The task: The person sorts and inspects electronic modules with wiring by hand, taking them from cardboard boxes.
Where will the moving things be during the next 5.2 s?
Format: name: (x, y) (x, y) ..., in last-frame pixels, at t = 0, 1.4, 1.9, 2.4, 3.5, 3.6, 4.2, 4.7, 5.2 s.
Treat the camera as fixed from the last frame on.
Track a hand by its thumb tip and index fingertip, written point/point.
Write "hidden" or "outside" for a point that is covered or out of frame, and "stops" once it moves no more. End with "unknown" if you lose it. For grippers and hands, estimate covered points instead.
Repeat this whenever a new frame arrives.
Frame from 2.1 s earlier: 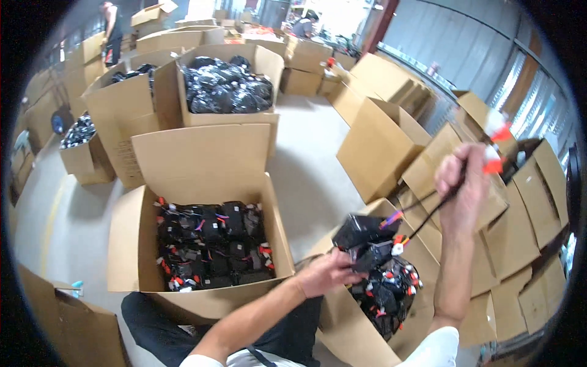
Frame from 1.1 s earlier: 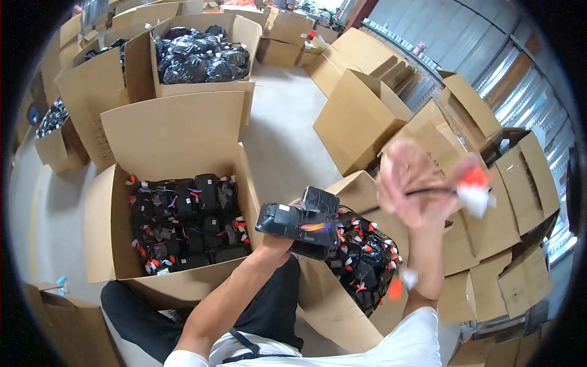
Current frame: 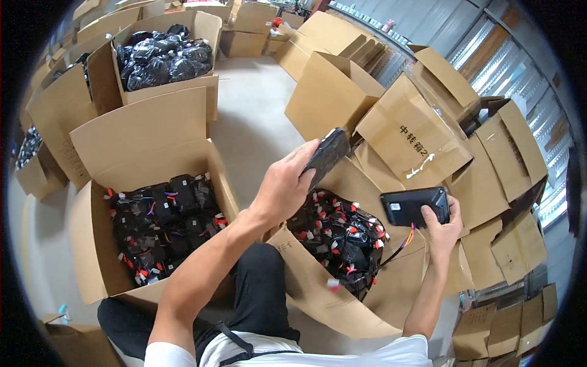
black module with wire harness: (415, 206) (194, 100) (201, 172) (220, 178) (202, 188) stops
black module with wire harness: hidden hidden hidden hidden hidden hidden hidden (332, 203) (401, 145)
left hand: (315, 173)/(318, 140) (188, 194)/(193, 196) (186, 190)/(187, 185) (236, 213)/(237, 213) (175, 239)/(176, 220) (174, 247)/(175, 230) (182, 270)/(179, 252) (174, 273)/(170, 256) (199, 265)/(199, 248)
right hand: (422, 207)/(438, 198) (214, 89)/(217, 87) (203, 177)/(215, 180) (209, 182)/(221, 179) (182, 167)/(187, 174) (237, 162)/(227, 164) (282, 212)/(286, 210) (339, 198)/(348, 185) (412, 137)/(423, 131)

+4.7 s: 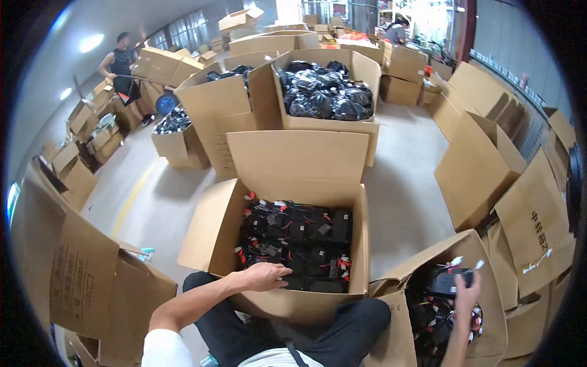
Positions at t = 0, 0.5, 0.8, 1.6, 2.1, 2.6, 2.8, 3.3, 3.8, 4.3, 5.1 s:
black module with wire harness: (451, 281) (526, 238) (502, 238) (321, 236) (320, 231) (330, 234) (290, 232) (295, 246) hidden hidden hidden
black module with wire harness: hidden (497, 282) (450, 331) (291, 250) (305, 262) (319, 265) (338, 265) (313, 263) (317, 303) (301, 214) (331, 256)
left hand: (286, 284)/(291, 270) (314, 289)/(322, 276) (370, 279)/(381, 249) (298, 242)/(315, 236) (275, 254)/(309, 248) (289, 248)/(311, 249) (277, 241)/(282, 236) (289, 274)/(288, 250) (299, 321)/(306, 295) (292, 219)/(296, 218) (326, 256)/(322, 255)
right hand: (460, 278)/(472, 267) (536, 231)/(546, 226) (533, 222)/(532, 219) (319, 95)/(322, 86) (358, 166)/(359, 160) (321, 299)/(304, 279) (335, 279)/(341, 258) (338, 256)/(353, 244) (316, 282)/(333, 262) (371, 215)/(370, 210) (353, 274)/(354, 271)

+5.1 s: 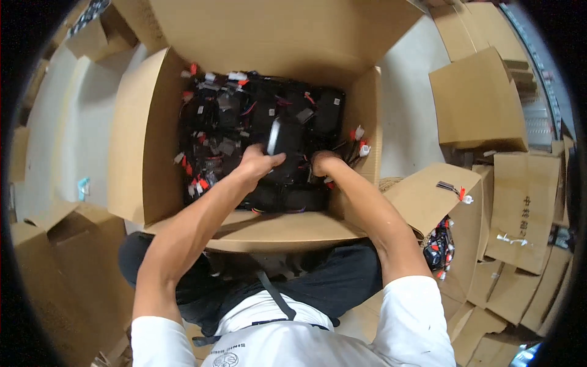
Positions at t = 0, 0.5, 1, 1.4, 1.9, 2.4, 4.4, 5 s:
black module with wire harness: (286, 149) (262, 138) (297, 159) (296, 156) (290, 160) (314, 171) stops
black module with wire harness: hidden hidden hidden hidden hidden hidden (434, 216) (252, 139)
left hand: (285, 156)/(276, 152) (262, 145)/(261, 143) (295, 166)/(295, 164) (300, 167)/(294, 168) (286, 161)/(276, 161) (281, 171)/(276, 167) (342, 224)/(346, 210) (243, 204)/(210, 140)
right hand: (316, 172)/(316, 166) (323, 134)/(322, 133) (344, 150)/(342, 141) (443, 212)/(450, 200) (398, 258)/(403, 260) (411, 228)/(417, 228) (447, 225)/(445, 220) (423, 174)/(421, 172)

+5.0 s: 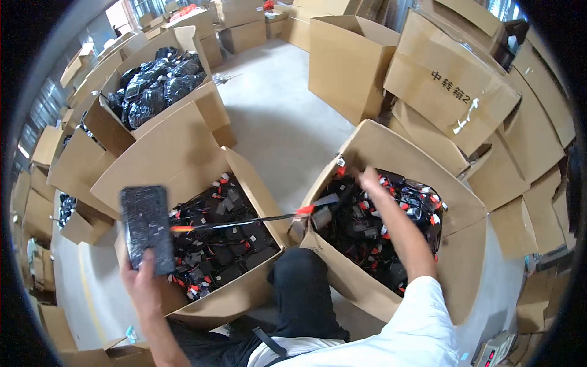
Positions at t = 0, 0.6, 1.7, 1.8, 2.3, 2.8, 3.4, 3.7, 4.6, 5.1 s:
black module with wire harness: (147, 229) (143, 246) (130, 239) hidden hidden hidden hidden hidden hidden hidden
black module with wire harness: hidden (409, 147) (152, 248) (147, 241) (208, 237) (238, 242) stops
black module with wire harness: hidden hidden hidden hidden hidden hidden hidden (443, 193) (201, 241) (174, 288)
black module with wire harness: hidden hidden hidden hidden hidden hidden hidden hidden (196, 288) (178, 289)
left hand: (148, 249)/(139, 236) (123, 262)/(123, 251) (145, 283)/(151, 247) (147, 270)/(151, 238) (213, 239)/(219, 242) (240, 245)/(237, 245) (218, 260)/(218, 259) (223, 256)/(225, 256) (200, 229)/(218, 211) (170, 274)/(187, 248)
right hand: (351, 165)/(356, 164) (401, 143)/(408, 134) (129, 239)/(141, 194) (124, 231)/(134, 185) (235, 192)/(229, 189) (418, 157)/(422, 153) (419, 216)/(430, 215) (452, 187)/(454, 195) (117, 137)/(162, 172) (93, 253)/(105, 213)

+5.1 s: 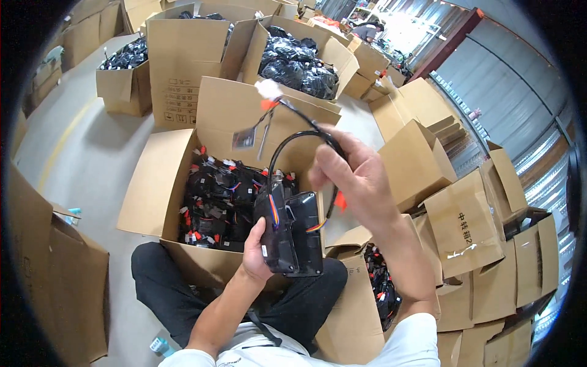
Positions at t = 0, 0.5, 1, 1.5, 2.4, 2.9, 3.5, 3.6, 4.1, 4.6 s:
black module with wire harness: (277, 229) (268, 209) (226, 165) (302, 198) (239, 205) (223, 228) (231, 211) (240, 219) stops
black module with wire harness: (305, 234) (275, 242) (340, 193) (306, 175) hidden hidden hidden hidden hidden hidden
black module with wire harness: hidden hidden hidden hidden hidden hidden hidden hidden (409, 263) (390, 269)
black module with wire harness: hidden hidden hidden hidden hidden hidden hidden hidden (391, 273) (381, 282)
left hand: (260, 214)/(293, 206) (263, 190)/(282, 196) (215, 189)/(210, 171) (290, 223)/(288, 186) (237, 203)/(232, 207) (218, 219)/(209, 221) (222, 212)/(218, 207) (225, 216)/(222, 209) (238, 206)/(235, 200) (284, 227)/(285, 219)
right hand: (331, 154)/(328, 135) (297, 245)/(289, 235) (363, 204)/(370, 190) (317, 203)/(320, 176) (295, 206)/(287, 194) (392, 228)/(394, 221) (373, 279)/(380, 279) (379, 287)/(384, 284) (427, 272)/(422, 274) (427, 268)/(424, 268)

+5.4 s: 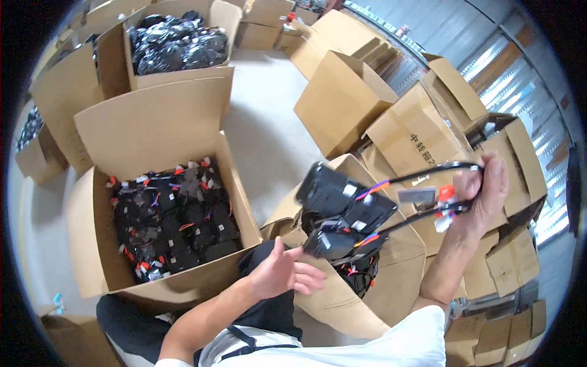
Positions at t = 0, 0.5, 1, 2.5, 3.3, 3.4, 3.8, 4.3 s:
black module with wire harness: (330, 191) (245, 233) (287, 232) (141, 235) (148, 224) (156, 222) (161, 228) (161, 228)
black module with wire harness: (332, 240) (275, 228) (231, 216) hidden hidden hidden hidden hidden
left hand: (275, 236)/(320, 254) (236, 216)/(243, 196) (225, 215)/(214, 192) (155, 239)/(152, 233) (144, 237)/(142, 230) (141, 233)/(138, 228) (140, 237)/(138, 235) (140, 247)/(139, 242)
right hand: (493, 158)/(480, 153) (357, 224)/(366, 188) (293, 235)/(303, 189) (194, 211)/(189, 211) (288, 175)/(286, 165) (346, 182)/(346, 179) (311, 224)/(323, 207) (339, 214)/(344, 210)

